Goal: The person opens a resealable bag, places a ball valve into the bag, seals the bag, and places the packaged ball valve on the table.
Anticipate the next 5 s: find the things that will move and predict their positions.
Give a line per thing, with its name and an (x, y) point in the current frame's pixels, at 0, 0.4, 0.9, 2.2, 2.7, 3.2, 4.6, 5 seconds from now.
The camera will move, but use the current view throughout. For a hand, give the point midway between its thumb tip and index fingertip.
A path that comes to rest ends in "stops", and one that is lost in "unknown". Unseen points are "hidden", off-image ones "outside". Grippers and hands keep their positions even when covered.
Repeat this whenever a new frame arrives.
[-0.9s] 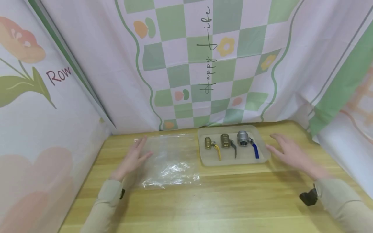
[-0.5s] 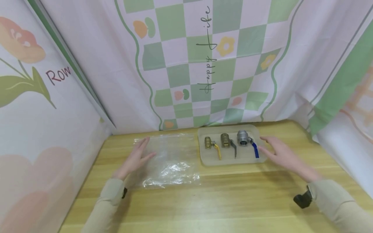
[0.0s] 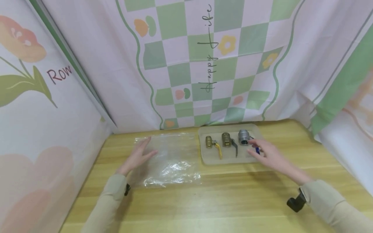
clear resealable plastic bag: (177, 158) (177, 158) (177, 158) (177, 158) (177, 158) (179, 159) (176, 164) (176, 167)
left hand: (162, 144) (164, 144) (164, 142) (166, 140) stops
right hand: (256, 146) (246, 152) (234, 163) (214, 174) (212, 174) (209, 174) (205, 174) (204, 177)

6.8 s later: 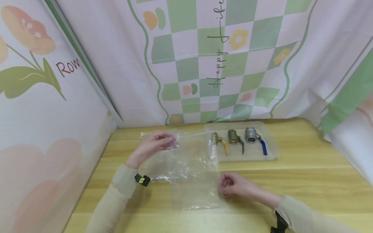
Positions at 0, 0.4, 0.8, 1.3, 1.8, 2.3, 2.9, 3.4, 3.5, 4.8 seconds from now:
clear resealable plastic bag: (195, 171) (201, 174) (202, 175) (204, 180) (205, 184) (214, 189) (217, 193) (213, 195) (214, 195) (215, 198)
left hand: (182, 139) (186, 144) (188, 147) (192, 151) (196, 155) (200, 157) (204, 163) (205, 167) (205, 168) (209, 171)
right hand: (227, 189) (230, 185) (231, 180) (235, 164) (237, 158) (241, 156) (242, 160) (238, 165) stops

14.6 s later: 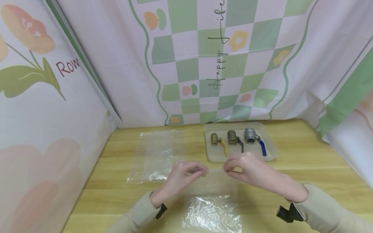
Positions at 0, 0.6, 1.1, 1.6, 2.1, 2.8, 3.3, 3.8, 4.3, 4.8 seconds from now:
left hand: (215, 172) (211, 172) (209, 170) (213, 173) (221, 171) (224, 175) (223, 174) (222, 178) (219, 175) (216, 175)

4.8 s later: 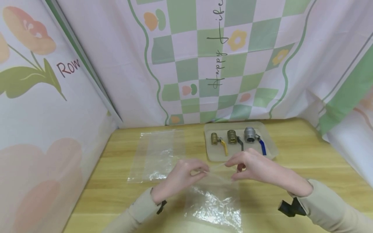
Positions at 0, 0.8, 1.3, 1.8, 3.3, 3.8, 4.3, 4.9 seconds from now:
right hand: (236, 173) (238, 170) (238, 170) (239, 168) (236, 171) (235, 173) (238, 171) (241, 160)

